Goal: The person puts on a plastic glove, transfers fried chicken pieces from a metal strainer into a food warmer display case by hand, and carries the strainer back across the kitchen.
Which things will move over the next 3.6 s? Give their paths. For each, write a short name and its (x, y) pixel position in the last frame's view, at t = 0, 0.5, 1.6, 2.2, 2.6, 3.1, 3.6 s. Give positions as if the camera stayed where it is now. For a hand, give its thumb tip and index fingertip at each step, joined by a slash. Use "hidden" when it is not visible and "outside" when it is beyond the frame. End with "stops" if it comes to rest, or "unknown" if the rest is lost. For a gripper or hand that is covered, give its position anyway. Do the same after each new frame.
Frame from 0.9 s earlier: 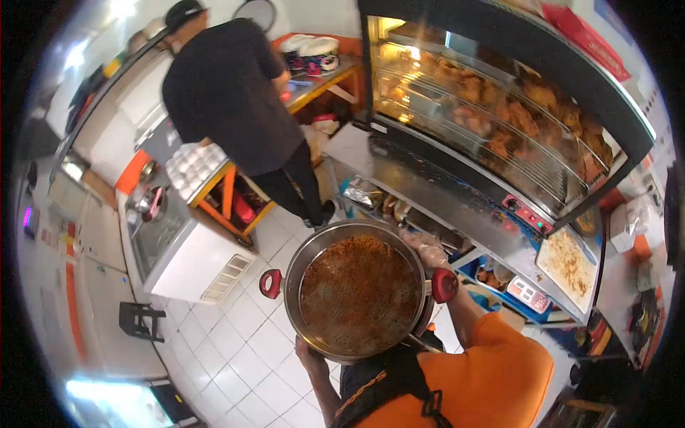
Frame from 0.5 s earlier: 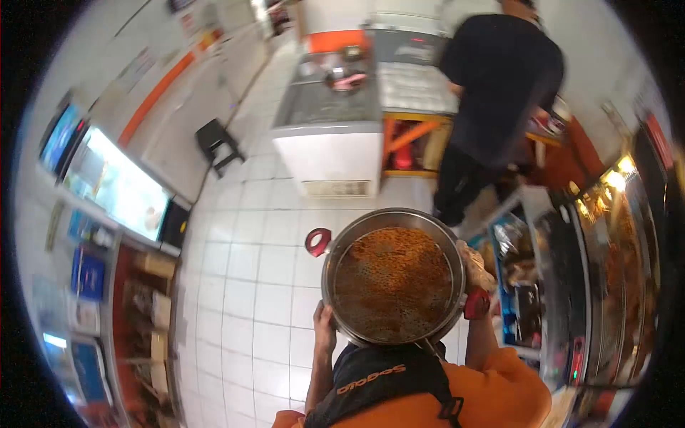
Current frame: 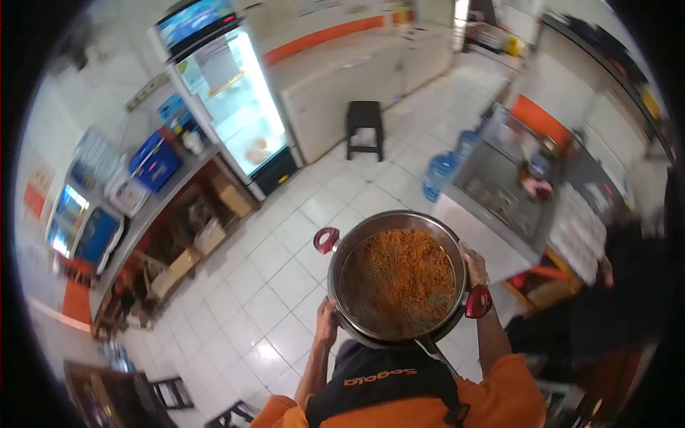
metal strainer with red handles nested in a pan: (399, 278) (342, 163) (419, 66) (474, 59) (489, 55) (528, 62) (549, 70)
left hand: (332, 300)/(341, 298) (300, 180)/(304, 183) (394, 58)/(395, 62) (454, 52)/(457, 54) (474, 49)/(473, 51) (514, 56)/(515, 59) (537, 65)/(537, 66)
right hand: (460, 255)/(457, 249) (385, 147)/(379, 146) (440, 70)/(443, 78) (484, 63)/(488, 70) (501, 59)/(505, 63) (535, 63)/(539, 70) (555, 72)/(556, 76)

